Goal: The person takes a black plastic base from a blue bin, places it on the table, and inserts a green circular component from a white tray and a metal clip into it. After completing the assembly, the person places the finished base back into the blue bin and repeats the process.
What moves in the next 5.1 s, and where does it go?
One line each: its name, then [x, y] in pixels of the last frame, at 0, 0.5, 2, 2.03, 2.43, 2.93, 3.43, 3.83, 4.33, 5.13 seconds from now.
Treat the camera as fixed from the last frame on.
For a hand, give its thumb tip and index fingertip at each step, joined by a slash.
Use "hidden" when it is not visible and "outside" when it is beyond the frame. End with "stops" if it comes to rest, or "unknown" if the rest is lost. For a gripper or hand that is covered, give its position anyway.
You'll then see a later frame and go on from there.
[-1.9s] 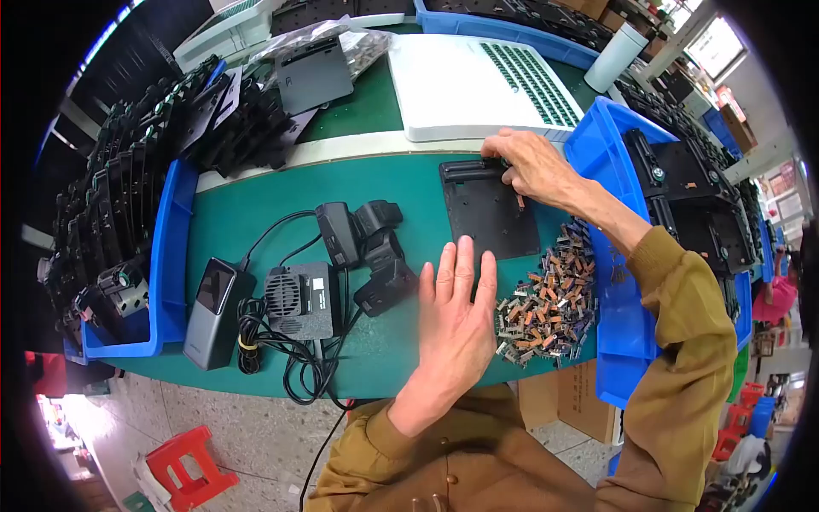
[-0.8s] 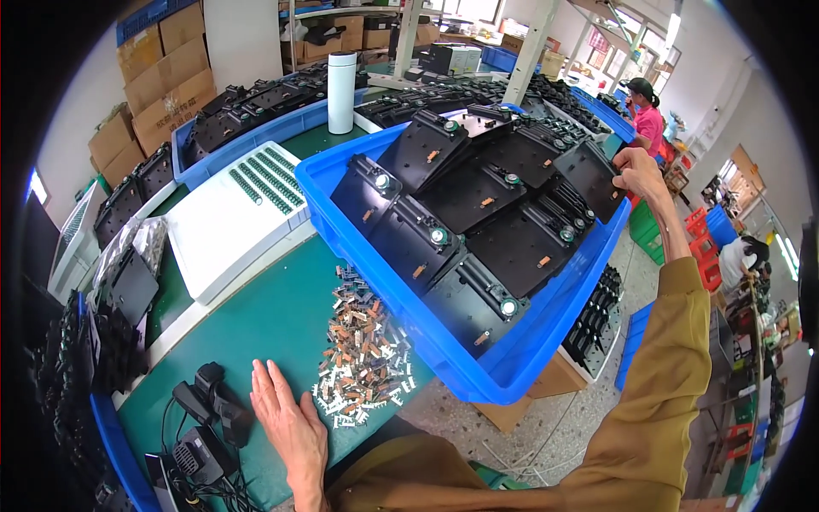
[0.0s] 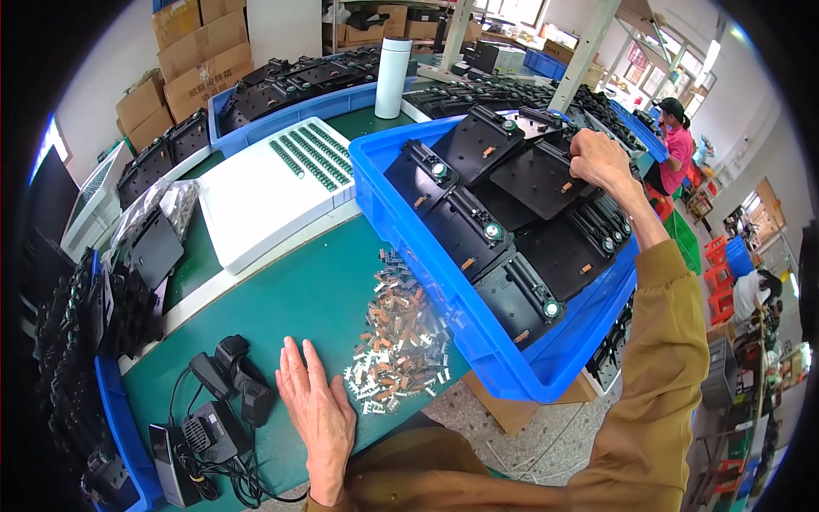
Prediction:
black plastic base: [539, 179] [522, 190] hidden hidden hidden hidden hidden hidden hidden hidden
black plastic base: [154, 248] [154, 248] [154, 248] [154, 248] [154, 248] [158, 233] [271, 298] [288, 292] [310, 296] [307, 299]
left hand: [332, 381]/[304, 345] [333, 380]/[307, 347] [354, 372]/[331, 343] [355, 373]/[331, 343] [365, 375]/[334, 342] [359, 374]/[335, 342] [348, 371]/[288, 341] [349, 374]/[290, 339] [354, 374]/[329, 342] [357, 384]/[332, 352]
right hand: [581, 164]/[579, 156] [563, 178]/[560, 165] [268, 262]/[265, 246] [261, 262]/[258, 246] [191, 253]/[203, 224] [191, 205]/[198, 194] [312, 325]/[302, 322] [320, 334]/[310, 327] [343, 277]/[327, 248] [319, 166]/[315, 167]

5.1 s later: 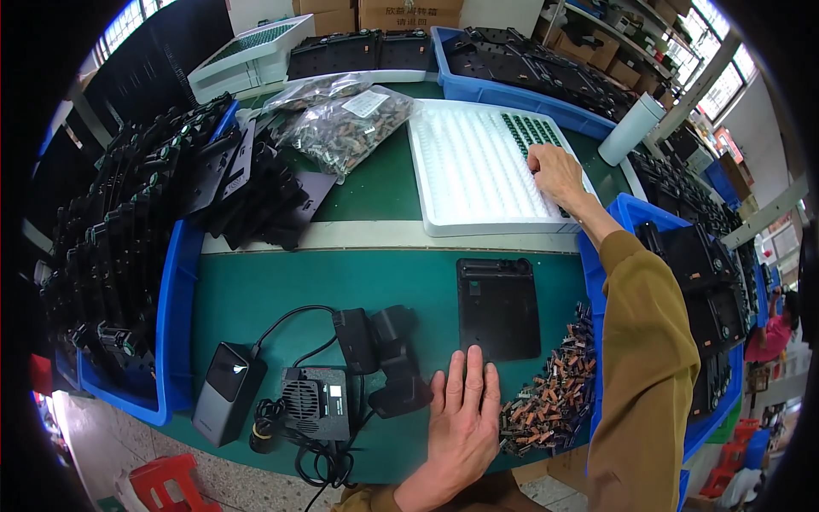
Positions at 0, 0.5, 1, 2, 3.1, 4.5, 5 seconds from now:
green circular component: hidden hidden [532, 215] [520, 257] [519, 258] [525, 266] [525, 266]
right hand: [540, 171]/[536, 169] [537, 164]/[534, 164] [540, 220]/[534, 208] [525, 263]/[526, 248] [539, 257]/[528, 250] [543, 305]/[536, 290] [541, 306]/[529, 287]

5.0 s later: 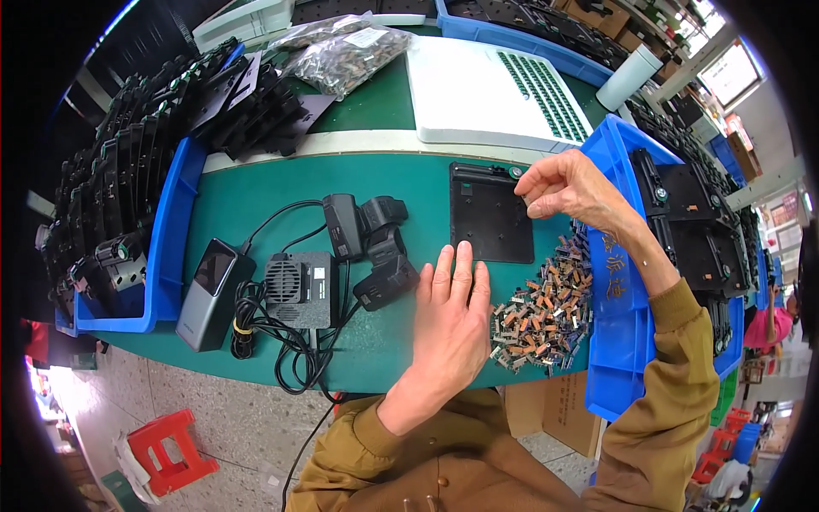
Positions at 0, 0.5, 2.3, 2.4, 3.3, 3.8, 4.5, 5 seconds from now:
black plastic base: [491, 214] [491, 214] [491, 214] [491, 214] [562, 203] [757, 271] [722, 254] [725, 257]
copper and metal clip: [526, 201] [531, 198] [522, 211] [524, 212] [588, 210] [763, 293] [729, 271] [738, 277]
right hand: [532, 211]/[521, 194] [534, 205]/[525, 195] [534, 207]/[535, 193] [534, 202]/[535, 188] [598, 181]/[603, 163] [775, 283]/[777, 269] [745, 270]/[747, 264] [774, 234]/[777, 226]

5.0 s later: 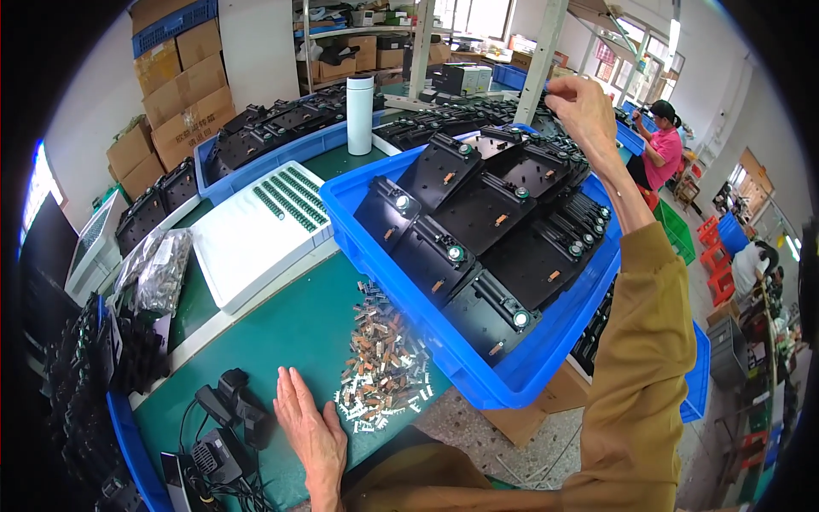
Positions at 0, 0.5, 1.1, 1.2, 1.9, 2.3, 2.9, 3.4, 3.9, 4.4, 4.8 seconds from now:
black plastic base: [164, 339] [164, 339] [164, 339] [164, 339] [169, 345] [184, 337] [294, 319] [296, 344] stops
left hand: [326, 408]/[291, 371] [335, 401]/[308, 371] [354, 402]/[332, 370] [358, 404]/[334, 371] [363, 401]/[337, 369] [350, 400]/[329, 369] [345, 401]/[315, 370] [350, 398]/[314, 366] [350, 403]/[324, 376] unknown
right hand: [550, 105]/[550, 94] [301, 428]/[287, 423] [204, 323]/[207, 315] [184, 336]/[189, 323] [190, 337]/[186, 324] [193, 300]/[196, 294] [285, 271]/[299, 270] [314, 300]/[323, 307] [300, 202]/[294, 204] [294, 201]/[292, 205] [290, 194]/[288, 185]

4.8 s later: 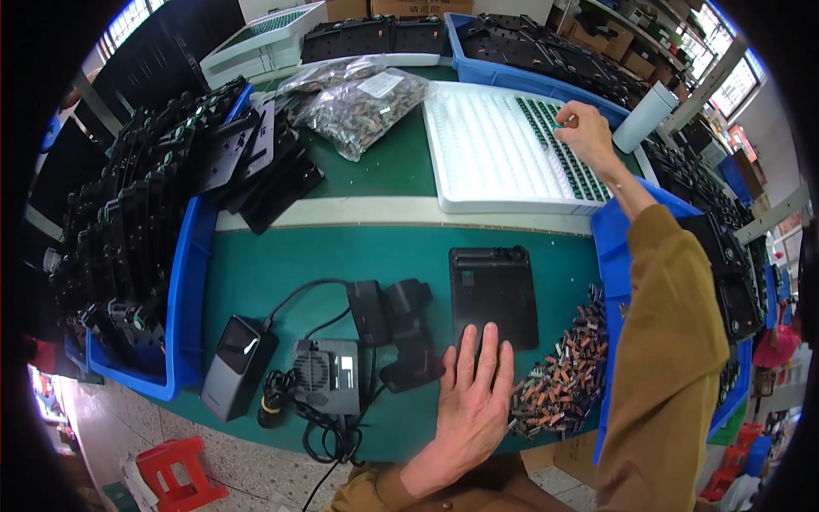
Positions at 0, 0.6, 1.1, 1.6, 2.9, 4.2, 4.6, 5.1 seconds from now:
green circular component: [562, 124] [517, 249] stops
right hand: [555, 137]/[558, 127] [519, 249]/[516, 236] [525, 250]/[523, 238] [529, 245]/[515, 237] [574, 254]/[567, 239] [561, 277]/[552, 267] [564, 281]/[549, 275] [556, 286]/[545, 270]

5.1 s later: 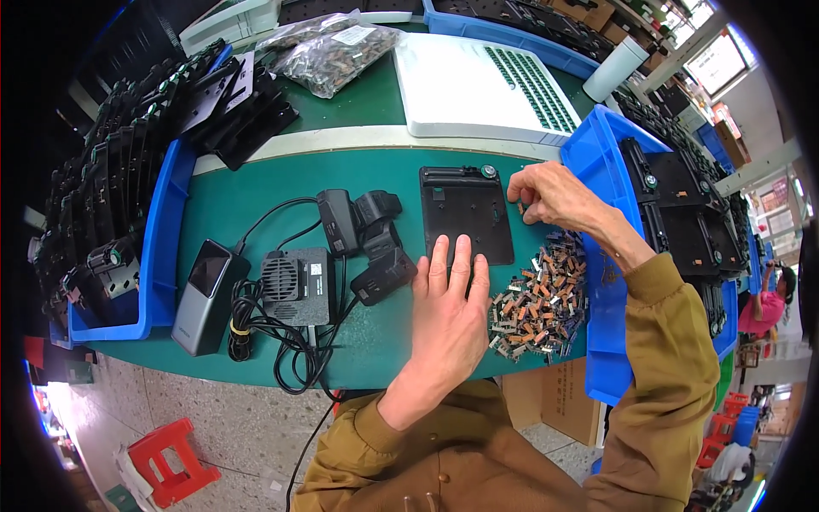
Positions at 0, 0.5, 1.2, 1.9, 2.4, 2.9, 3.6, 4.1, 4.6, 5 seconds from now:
black plastic base: [466, 215] [466, 215] [466, 215] [466, 215] [494, 217] [733, 279] [745, 324] [726, 312] [722, 310] [715, 305]
copper and metal clip: [521, 207] [507, 198] [500, 214] [491, 211] [518, 206] [739, 303] [743, 346] [726, 334] [723, 329] hidden
left hand: [477, 302]/[478, 260] [479, 303]/[479, 261] [480, 301]/[480, 261] [475, 301]/[475, 260] [453, 295]/[451, 234] [447, 289]/[457, 231] [436, 295]/[447, 241] [439, 298]/[443, 252] [445, 299]/[440, 256] [444, 299]/[438, 256]
right hand: [532, 213]/[520, 197] [511, 205]/[511, 194] [505, 219]/[506, 208] [500, 181]/[501, 162] [510, 170]/[508, 157] [749, 288]/[756, 270] [750, 346]/[751, 343] [739, 331]/[739, 332] [737, 323]/[738, 324] [731, 317]/[731, 316]

